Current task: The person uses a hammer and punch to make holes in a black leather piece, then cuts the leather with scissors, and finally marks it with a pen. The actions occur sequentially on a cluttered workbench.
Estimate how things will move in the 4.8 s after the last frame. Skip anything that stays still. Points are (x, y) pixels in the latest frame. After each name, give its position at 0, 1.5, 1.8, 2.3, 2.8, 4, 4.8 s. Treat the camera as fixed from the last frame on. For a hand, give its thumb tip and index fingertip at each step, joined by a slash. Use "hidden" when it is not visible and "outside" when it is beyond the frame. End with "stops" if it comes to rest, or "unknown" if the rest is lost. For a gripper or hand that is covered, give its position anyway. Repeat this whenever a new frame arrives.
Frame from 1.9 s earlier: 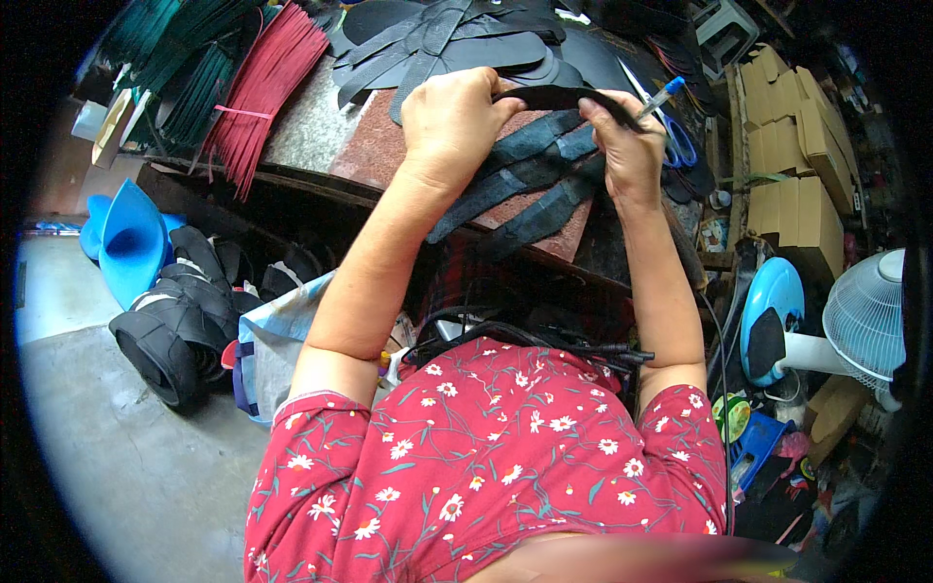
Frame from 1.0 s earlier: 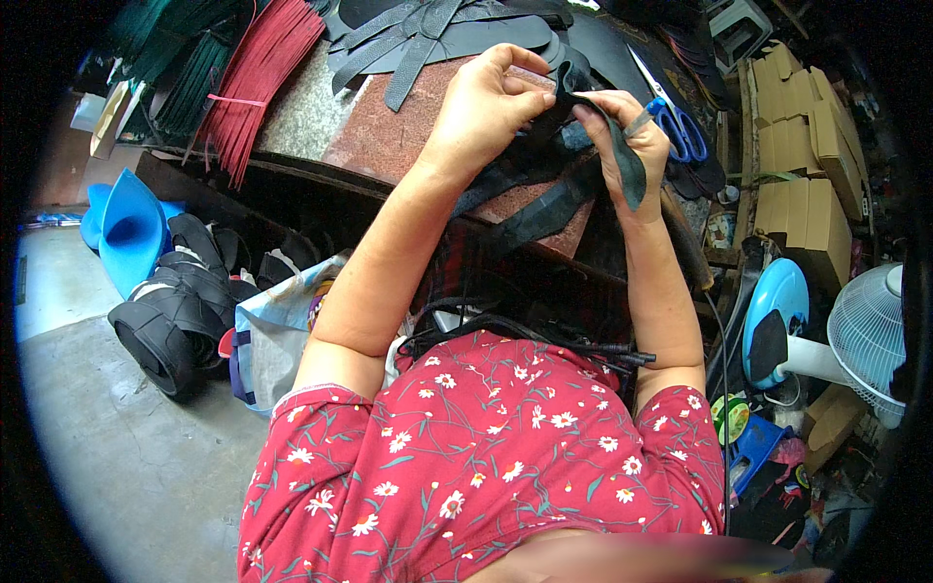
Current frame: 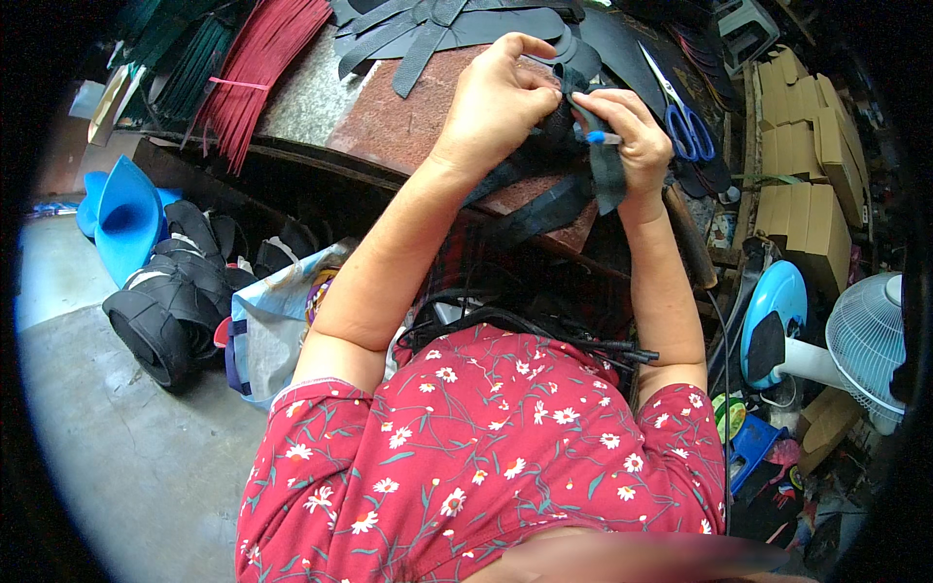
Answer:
blue and clear ballpoint pen: (612, 138) (628, 133) (617, 108) (657, 52) (654, 44) (657, 57) (638, 108)
black leather strip: (573, 80) (570, 89) (544, 97) (540, 111) (534, 122) (522, 92) (567, 105)
left hand: (559, 92)/(550, 57) (565, 96)/(552, 62) (544, 74)/(550, 71) (547, 86)/(557, 78) (550, 96)/(562, 90) (531, 64)/(538, 53) (535, 102)/(529, 83)
right hand: (580, 120)/(581, 94) (576, 98)/(575, 98) (586, 98)/(572, 94) (614, 49)/(605, 42) (609, 50)/(600, 47) (621, 85)/(593, 54) (633, 104)/(636, 89)

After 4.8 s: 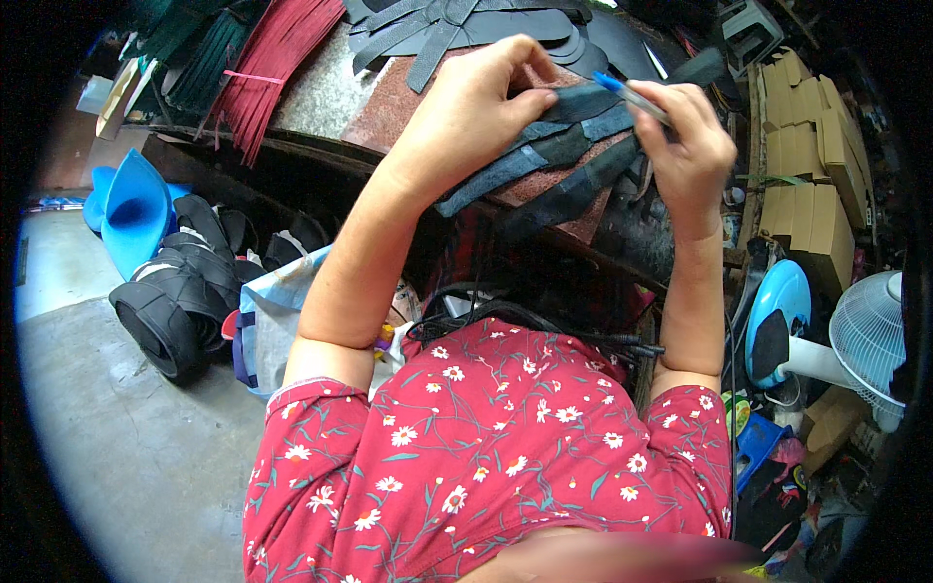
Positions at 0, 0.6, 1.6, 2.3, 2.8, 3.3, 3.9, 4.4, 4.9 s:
blue and clear ballpoint pen: (644, 105) (587, 59) (579, 60) (630, 60) (637, 81) (597, 74) (590, 71) (622, 69) (654, 86)
black leather strip: (576, 102) (546, 128) (547, 128) (542, 115) (546, 114) (539, 122) (542, 124) (548, 122) (522, 121)
left hand: (545, 99)/(539, 80) (530, 133)/(529, 114) (532, 134)/(530, 116) (508, 145)/(511, 122) (521, 138)/(524, 120) (526, 138)/(540, 120) (528, 136)/(539, 118) (528, 137)/(539, 121) (475, 36)/(468, 27)
right hand: (639, 101)/(642, 87) (552, 70)/(559, 72) (539, 81)/(552, 85) (591, 57)/(595, 61) (582, 64)/(585, 61) (555, 89)/(558, 95) (554, 89)/(555, 99) (574, 77)/(578, 81) (635, 64)/(602, 66)

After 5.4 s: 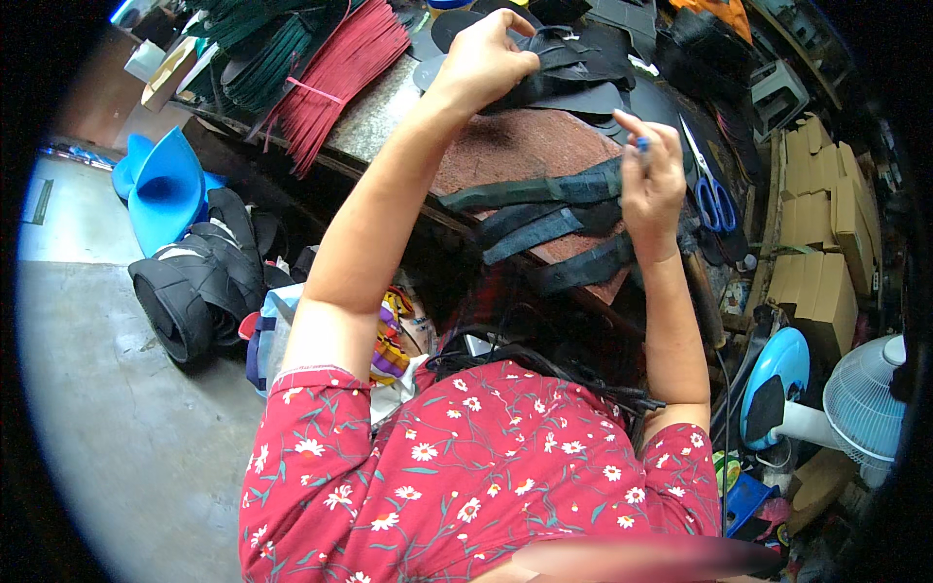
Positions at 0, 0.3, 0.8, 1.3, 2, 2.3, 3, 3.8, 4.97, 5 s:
blue and clear ballpoint pen: (643, 153) (582, 126) (574, 110) (701, 175) (709, 208) (693, 212) (674, 218) (694, 188) (630, 205) (637, 201)
black leather strip: (542, 58) (524, 138) (508, 89) (630, 155) (636, 168) (632, 163) (626, 175) (646, 181) (604, 192) (595, 200)
stack of crisscrossed black leather strips: (557, 66) (564, 99) (549, 105) (568, 117) stops
left hand: (531, 60)/(524, 32) (538, 92)/(537, 71) (510, 60)/(518, 50) (622, 159)/(617, 141) (615, 180)/(599, 158) (615, 182)/(608, 168) (612, 184)/(605, 171) (627, 196)/(619, 185) (607, 178)/(608, 172) (606, 174)/(608, 171)
right hand: (631, 150)/(622, 113) (573, 138)/(571, 101) (571, 131)/(564, 99) (656, 158)/(645, 156) (652, 176)/(662, 176) (635, 188)/(637, 177) (628, 189)/(631, 179) (659, 187)/(650, 184) (609, 201)/(611, 191) (616, 195)/(614, 187)

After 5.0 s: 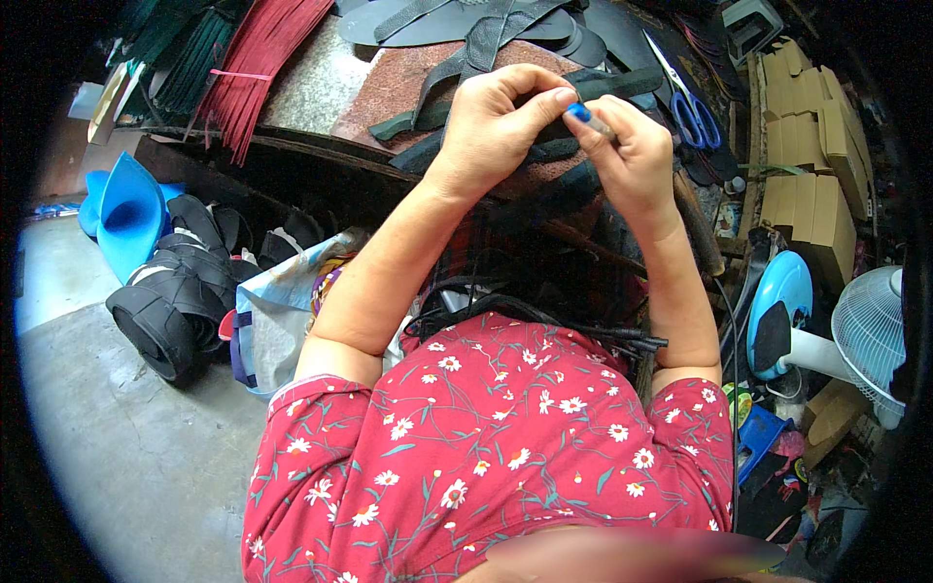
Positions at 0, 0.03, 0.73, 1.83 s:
blue and clear ballpoint pen: (598, 125) (605, 119) (655, 49) (615, 98)
black leather strip: (566, 114) (557, 124) (544, 118) (571, 107)
right hand: (572, 122)/(574, 112) (579, 115)/(576, 108) (600, 56)/(604, 58) (575, 122)/(574, 91)

